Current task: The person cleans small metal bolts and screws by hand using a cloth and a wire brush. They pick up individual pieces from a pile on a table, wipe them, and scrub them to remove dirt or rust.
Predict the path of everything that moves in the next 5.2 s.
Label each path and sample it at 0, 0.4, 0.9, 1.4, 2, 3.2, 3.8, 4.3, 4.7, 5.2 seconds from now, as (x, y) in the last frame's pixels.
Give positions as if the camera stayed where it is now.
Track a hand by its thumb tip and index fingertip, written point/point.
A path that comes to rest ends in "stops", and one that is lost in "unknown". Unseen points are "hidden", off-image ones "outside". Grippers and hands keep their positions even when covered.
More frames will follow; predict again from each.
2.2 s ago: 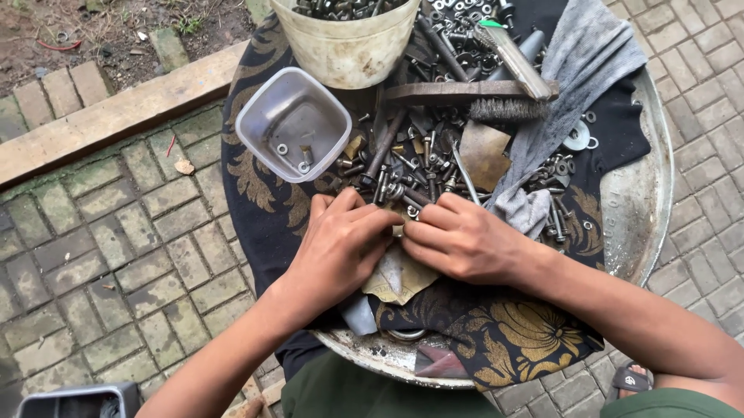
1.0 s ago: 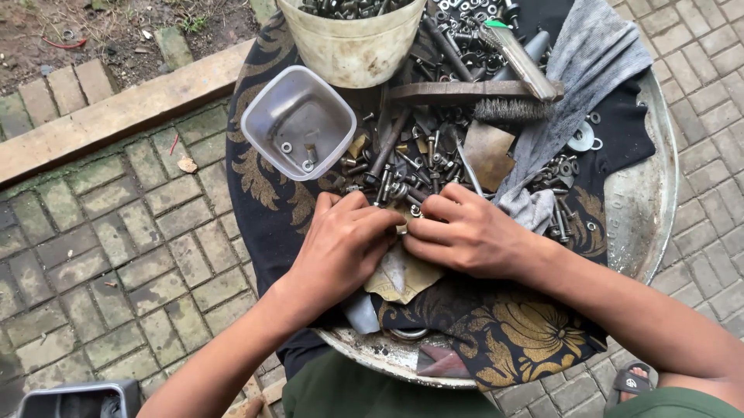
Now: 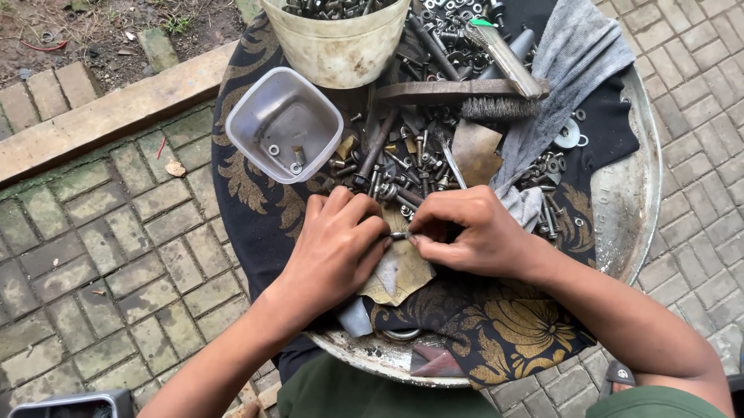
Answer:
right hand: (413, 233)/(411, 232) (415, 231)/(406, 228) (403, 225)/(392, 224) (400, 229)/(393, 222) (397, 232)/(390, 228) (402, 234)/(393, 235) (399, 232)/(397, 234) (398, 237)/(395, 241) (399, 239)/(394, 244) (403, 235)/(399, 240)

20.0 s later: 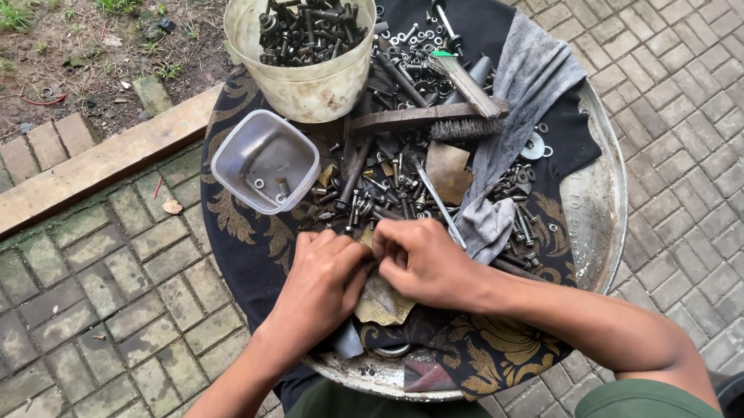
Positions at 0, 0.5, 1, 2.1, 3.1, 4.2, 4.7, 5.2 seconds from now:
right hand: (387, 259)/(383, 263) (388, 252)/(384, 252) (387, 256)/(380, 254) (395, 236)/(378, 224) (389, 259)/(382, 263) (392, 251)/(380, 252) (389, 264)/(383, 266) (387, 277)/(395, 271)

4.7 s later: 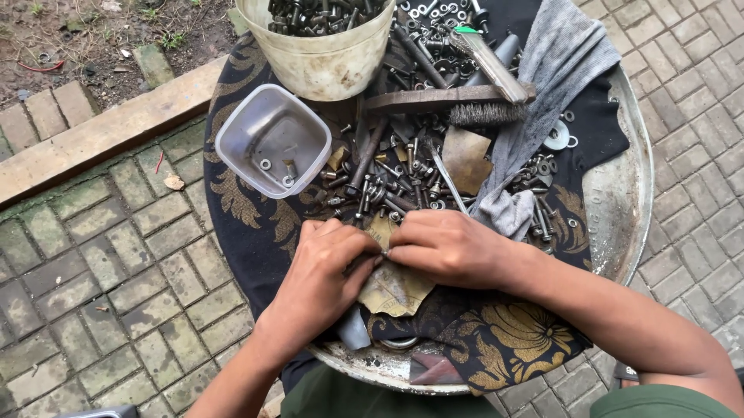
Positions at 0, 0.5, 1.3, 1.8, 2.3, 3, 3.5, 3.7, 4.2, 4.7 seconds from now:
right hand: (397, 256)/(391, 257) (395, 270)/(403, 263) (389, 277)/(393, 272) (390, 278)/(396, 271) (389, 272)/(395, 265) (388, 272)/(400, 268) (387, 267)/(395, 263) (386, 273)/(392, 268) (388, 269)/(396, 266) (385, 273)/(399, 269)

